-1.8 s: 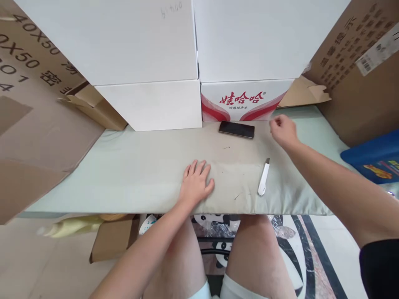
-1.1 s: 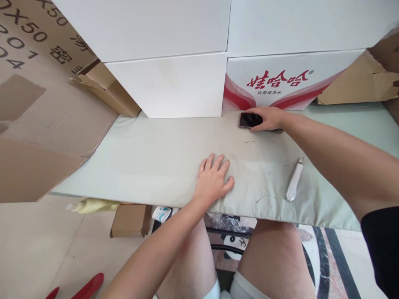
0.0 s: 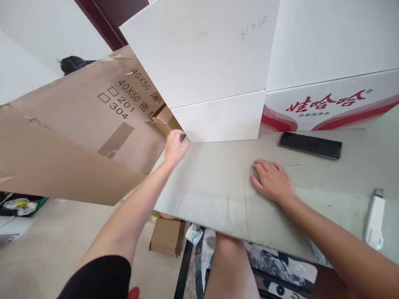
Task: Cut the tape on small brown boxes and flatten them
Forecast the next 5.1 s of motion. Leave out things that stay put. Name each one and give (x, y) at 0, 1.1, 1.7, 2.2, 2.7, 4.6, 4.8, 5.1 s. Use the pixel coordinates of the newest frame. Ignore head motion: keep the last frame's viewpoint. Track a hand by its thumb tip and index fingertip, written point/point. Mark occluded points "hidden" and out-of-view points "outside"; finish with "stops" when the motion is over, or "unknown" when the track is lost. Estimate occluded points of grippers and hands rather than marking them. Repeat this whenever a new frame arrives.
small brown cardboard box with a torn patch: (165, 121) (171, 124) (168, 125) (164, 151) (240, 178) (287, 189) (276, 178) (253, 149)
left hand: (186, 142)/(187, 136) (173, 131)/(168, 126) (162, 112)/(159, 118) (140, 159)/(127, 161) (204, 177)/(186, 160) (251, 168)/(260, 164) (240, 163)/(250, 159) unknown
right hand: (253, 176)/(252, 169) (255, 175)/(253, 170) (255, 175)/(254, 170) (255, 176)/(254, 170) (292, 158)/(281, 155) (372, 205)/(336, 176) (365, 196)/(339, 168) (332, 205)/(310, 166)

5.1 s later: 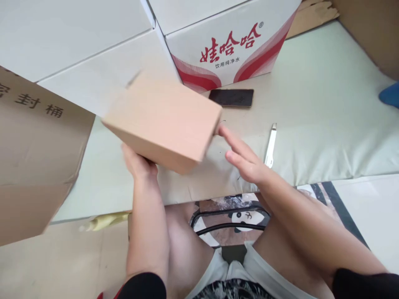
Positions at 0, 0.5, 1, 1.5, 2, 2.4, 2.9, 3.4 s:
small brown cardboard box with a torn patch: (165, 120) (201, 135) (206, 136) (221, 145) (240, 164) (231, 165) (231, 165) (239, 163)
white utility knife: (271, 147) (271, 147) (269, 151) (317, 117) (312, 166) (275, 171) (272, 174) (321, 164)
right hand: (222, 156)/(210, 125) (223, 146)/(212, 143) (264, 135)/(272, 131) (287, 121)/(284, 106) (258, 143)/(248, 138) (240, 151)/(233, 146) (240, 156)/(229, 149) (276, 144)/(267, 143)

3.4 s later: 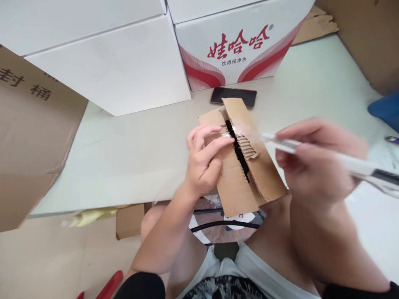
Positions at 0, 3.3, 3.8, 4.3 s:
small brown cardboard box with a torn patch: (243, 159) (288, 214) (275, 186) (232, 193)
left hand: (218, 156)/(233, 144) (180, 143)/(190, 154) (198, 145)/(187, 143) (181, 138)/(186, 143)

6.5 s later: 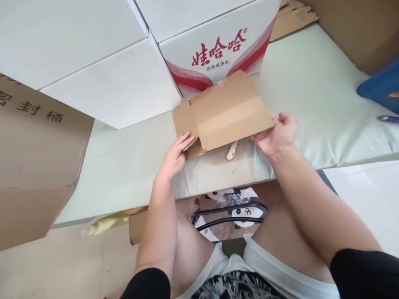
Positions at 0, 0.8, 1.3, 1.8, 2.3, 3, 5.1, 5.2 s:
small brown cardboard box with a torn patch: (223, 115) (208, 127) outside outside (290, 28) stops
small brown cardboard box with clear tape: hidden hidden hidden hidden hidden (57, 126) (152, 158) (160, 152)
left hand: (181, 156)/(194, 138) (171, 137)/(162, 135) (166, 136)/(166, 136) (180, 134)/(181, 137) (179, 140)/(182, 143) (179, 139)/(181, 141) (129, 124)/(123, 126) (135, 120)/(123, 124)
right hand: (276, 107)/(254, 114) (237, 144)/(234, 143) outside (294, 13)/(291, 35) (218, 110)/(215, 93) (207, 113)/(201, 95) (212, 172)/(200, 183) (223, 169)/(212, 180)

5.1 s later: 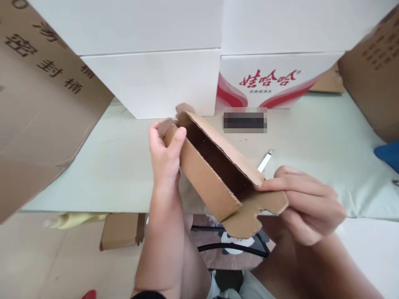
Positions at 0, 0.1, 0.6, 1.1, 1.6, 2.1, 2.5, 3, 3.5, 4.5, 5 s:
small brown cardboard box with clear tape: (215, 170) (231, 167) (262, 150) (246, 150) (244, 156) (239, 155) (230, 154) (249, 132) (259, 146) (240, 149) (264, 158)
white utility knife: (265, 162) (265, 162) (265, 162) (265, 162) (265, 162) (265, 162) (265, 162) (265, 162) (265, 162) (282, 167) (393, 161)
left hand: (187, 124)/(172, 122) (198, 122)/(176, 121) (197, 131)/(190, 124) (216, 137)/(192, 117) (225, 151)/(225, 141) (212, 144)/(218, 138) (206, 142)/(212, 136) unknown
right hand: (276, 202)/(267, 213) (284, 201)/(275, 212) (292, 173)/(289, 183) (280, 170)/(277, 167) (267, 176)/(262, 159) (266, 165)/(248, 155) (254, 178)/(246, 161) (256, 198)/(255, 170) (261, 187)/(254, 167) (277, 161)/(279, 155) (324, 161)/(333, 145)

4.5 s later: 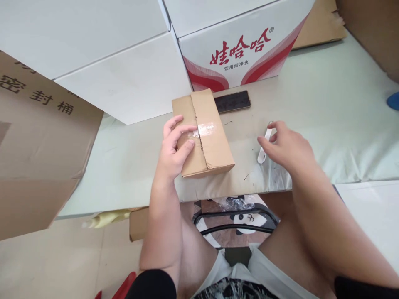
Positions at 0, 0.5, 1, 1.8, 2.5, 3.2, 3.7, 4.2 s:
small brown cardboard box with clear tape: (203, 135) (219, 139) (238, 149) (228, 154) (227, 153) (228, 151) (229, 155) (231, 154)
white utility knife: (265, 144) (341, 114) (325, 173) (270, 188) (266, 192) (263, 191) (268, 198) (307, 171)
left hand: (194, 140)/(194, 130) (220, 150)/(217, 136) (252, 167)/(237, 146) (230, 152)/(217, 134) (231, 149)/(218, 135) (227, 147)/(219, 136) (222, 147)/(218, 140) (220, 148)/(221, 142)
right hand: (259, 138)/(264, 131) (286, 129)/(293, 109) (267, 149)/(264, 150) (242, 164)/(235, 159) (242, 167)/(235, 164) (242, 167)/(236, 163) (242, 172)/(237, 174) (278, 163)/(272, 162)

